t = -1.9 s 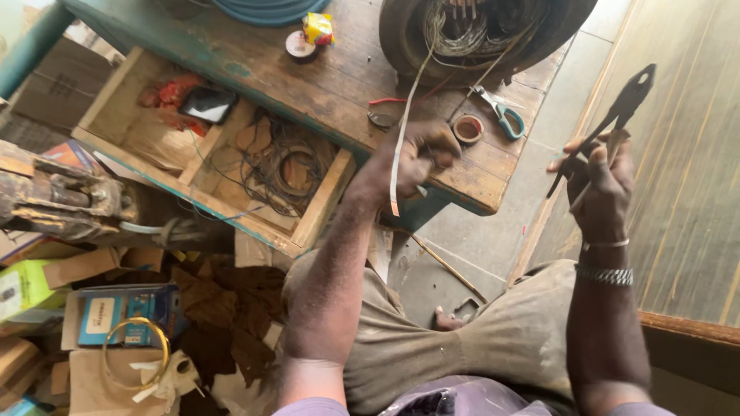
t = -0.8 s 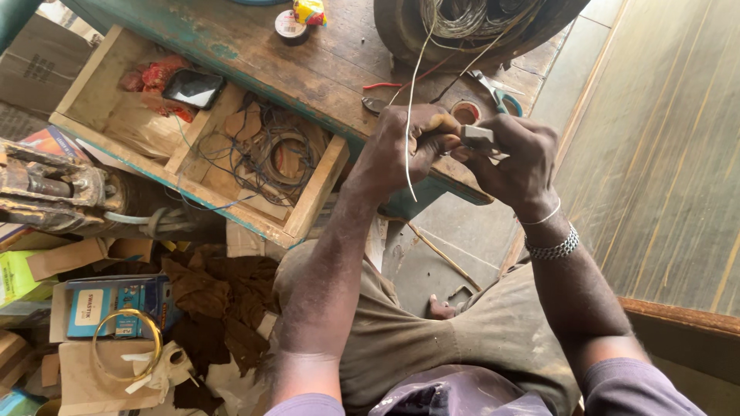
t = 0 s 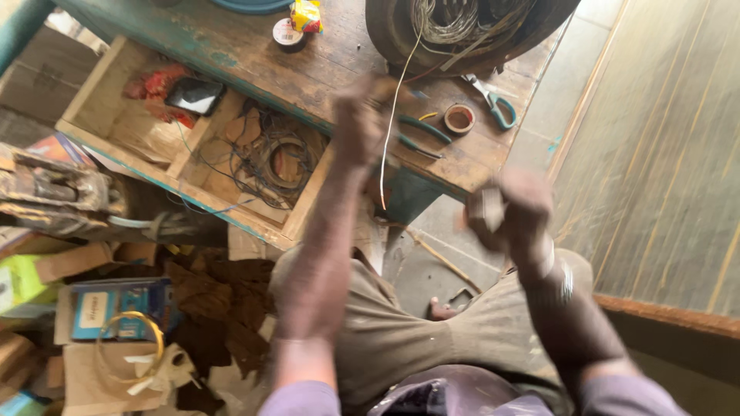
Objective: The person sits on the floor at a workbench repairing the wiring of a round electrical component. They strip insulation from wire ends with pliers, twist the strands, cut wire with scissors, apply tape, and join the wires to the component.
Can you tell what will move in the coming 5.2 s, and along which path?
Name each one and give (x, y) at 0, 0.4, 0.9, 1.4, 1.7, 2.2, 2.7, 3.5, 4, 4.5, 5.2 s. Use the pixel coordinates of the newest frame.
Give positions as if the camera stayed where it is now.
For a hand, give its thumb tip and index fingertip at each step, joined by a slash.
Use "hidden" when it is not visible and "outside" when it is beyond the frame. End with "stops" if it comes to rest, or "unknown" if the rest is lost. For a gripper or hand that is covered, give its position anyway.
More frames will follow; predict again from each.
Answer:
pliers with pink and dark handles: (490, 210) (476, 135) (477, 156) (491, 121) (453, 155) (498, 144) (504, 191) (468, 169) (491, 134) (511, 185) (459, 161)
black cable with blue, yellow and red wire ends: (379, 98) (449, 136) (448, 148) (448, 148) (441, 144) (454, 133) (399, 97) (447, 148) (452, 128) (388, 98) (447, 139)
left hand: (407, 81)/(414, 84) (453, 139)/(444, 137) (451, 148)/(452, 142) (444, 147)/(448, 144) (439, 143)/(444, 138) (455, 134)/(453, 129) (418, 92)/(415, 96) (443, 147)/(448, 141) (447, 130)/(443, 126) (399, 96)/(407, 98) (445, 137)/(443, 129)
right hand: (470, 191)/(478, 194) (453, 147)/(454, 125) (457, 159)/(467, 162) (456, 158)/(488, 116) (457, 150)/(462, 141) (462, 156)/(479, 135) (472, 193)/(487, 190) (453, 172)/(473, 165) (463, 150)/(472, 124) (480, 161)/(497, 149) (446, 154)/(473, 155)

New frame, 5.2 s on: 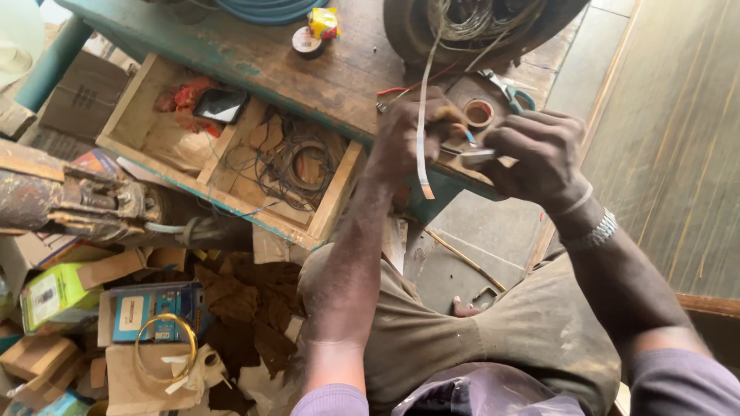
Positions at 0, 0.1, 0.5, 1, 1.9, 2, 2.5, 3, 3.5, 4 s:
pliers with pink and dark handles: (480, 156) (506, 153) (496, 131) (537, 156) (518, 140) (511, 133) (491, 135) (503, 76) (460, 132) (490, 122)
black cable with blue, yellow and red wire ends: (466, 134) (479, 135) (471, 129) (445, 114) (457, 108) (468, 121) (469, 128) (448, 116) (448, 122) (465, 114)
left hand: (464, 133)/(462, 124) (476, 129)/(469, 123) (464, 134)/(466, 130) (434, 109)/(441, 106) (454, 108)/(449, 104) (464, 120)/(460, 117) (460, 126)/(468, 120) (450, 112)/(452, 111) (440, 118)/(447, 110) (467, 116)/(461, 112)
right hand: (466, 150)/(494, 149) (484, 158)/(507, 155) (472, 136)/(476, 118) (503, 157)/(523, 152) (488, 162)/(500, 153) (481, 147)/(488, 121) (471, 141)/(473, 122) (493, 98)/(509, 80) (455, 133)/(474, 129) (468, 124)/(471, 109)

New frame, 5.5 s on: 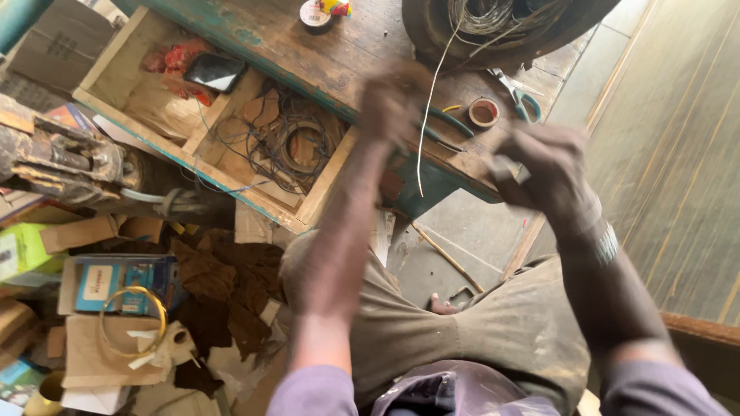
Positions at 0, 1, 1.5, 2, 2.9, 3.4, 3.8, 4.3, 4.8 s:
pliers with pink and dark handles: (511, 168) (533, 175) (494, 125) (552, 227) (550, 64) stops
black cable with blue, yellow and red wire ends: (419, 88) (448, 108) (471, 129) (439, 85) (456, 119) (446, 120) (446, 115) (445, 109) (449, 115)
left hand: (433, 76)/(435, 76) (448, 106)/(462, 100) (468, 131)/(472, 124) (440, 79)/(441, 78) (457, 122)/(454, 115) (448, 126)/(444, 119) (447, 120)/(446, 113) (461, 112)/(446, 111) (464, 120)/(455, 114)
right hand: (473, 165)/(499, 162) (505, 180)/(516, 179) (465, 137)/(500, 117) (530, 146)/(539, 159) (583, 62)/(597, 28) (537, 94)/(582, 64) (486, 177)/(488, 161) (485, 169)/(481, 153) (488, 180)/(493, 165)

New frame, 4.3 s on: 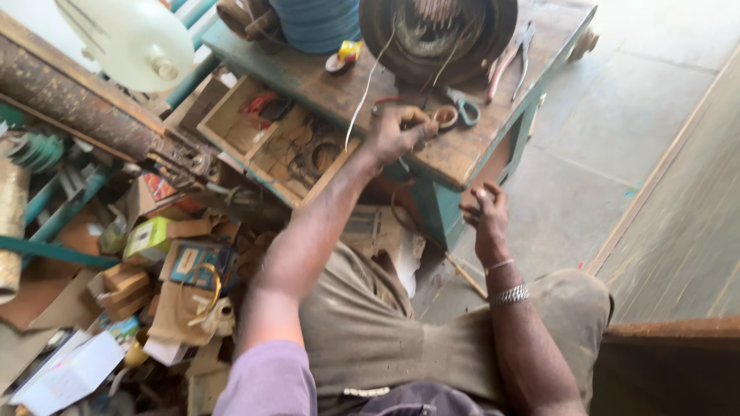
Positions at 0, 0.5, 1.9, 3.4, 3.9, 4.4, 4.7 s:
black cable with blue, yellow and red wire ends: (432, 122) (432, 126) (420, 121) (405, 106) (416, 114) stops
left hand: (443, 123)/(437, 126) (447, 130)/(443, 127) (435, 128)/(433, 123) (428, 115)/(427, 111) (437, 111)/(437, 110) stops
right hand: (478, 177)/(483, 167) (485, 190)/(498, 180) (455, 131)/(452, 147) (434, 117)/(446, 125) (442, 126)/(445, 130) (443, 121)/(455, 129) (445, 121)/(458, 133)

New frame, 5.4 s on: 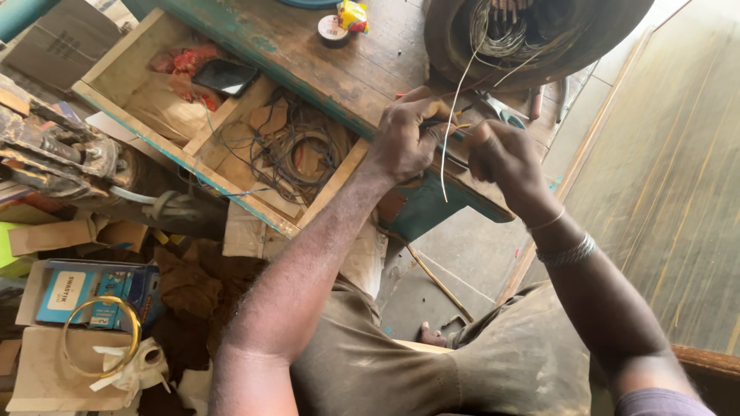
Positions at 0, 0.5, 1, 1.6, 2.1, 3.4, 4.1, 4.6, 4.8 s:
teal-handled scissors: (502, 110) (502, 110) (502, 110) (502, 110) (490, 111) (581, 128) (526, 152) (492, 232) (520, 208)
black cable with blue, yellow and red wire ends: (456, 126) (460, 135) (458, 139) (437, 137) (443, 145) stops
long white lead wire: (450, 121) (450, 121) (450, 121) (450, 121) (464, 125) (513, 148) (475, 73) (471, 93) (474, 113)
left hand: (454, 124)/(451, 121) (458, 131)/(455, 127) (462, 139)/(460, 132) (439, 146)/(434, 128) (439, 141)/(447, 125) (484, 150)/(498, 141) (504, 144)/(506, 141) (470, 45)/(472, 40) (467, 29)/(465, 25)
right hand: (480, 128)/(473, 143) (474, 145)/(475, 158) (481, 138)/(485, 142) (436, 163)/(433, 137) (484, 121)/(485, 106) (543, 135)/(547, 134) (481, 145)/(523, 144) (474, 179)/(480, 178) (488, 219)/(474, 221)

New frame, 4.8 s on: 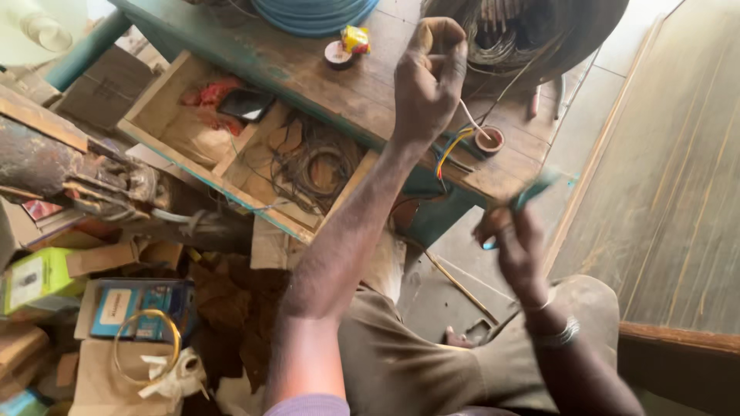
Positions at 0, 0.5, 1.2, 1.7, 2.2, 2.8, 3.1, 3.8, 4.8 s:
teal-handled scissors: (523, 201) (473, 123) (478, 81) (473, 77) (477, 79) (481, 79) (692, 87) (532, 122) (518, 155)
long white lead wire: (468, 116) (483, 98) (494, 80) (495, 78) (498, 82) (494, 88) (465, 72) (491, 147) (491, 148)
left hand: (460, 39)/(458, 36) (477, 77)/(474, 74) (463, 75)/(470, 72) (462, 76)/(468, 80) (472, 88)/(467, 83) (468, 98)/(479, 96) (448, 86)/(455, 90) (468, 153)/(478, 144) (465, 136)/(472, 134)
right hand: (497, 216)/(484, 220) (474, 133)/(503, 98) (476, 97)/(481, 70) (471, 91)/(478, 74) (478, 98)/(487, 82) (481, 98)/(489, 94) (725, 23)/(718, 13) (479, 154)/(480, 143) (486, 172)/(499, 178)

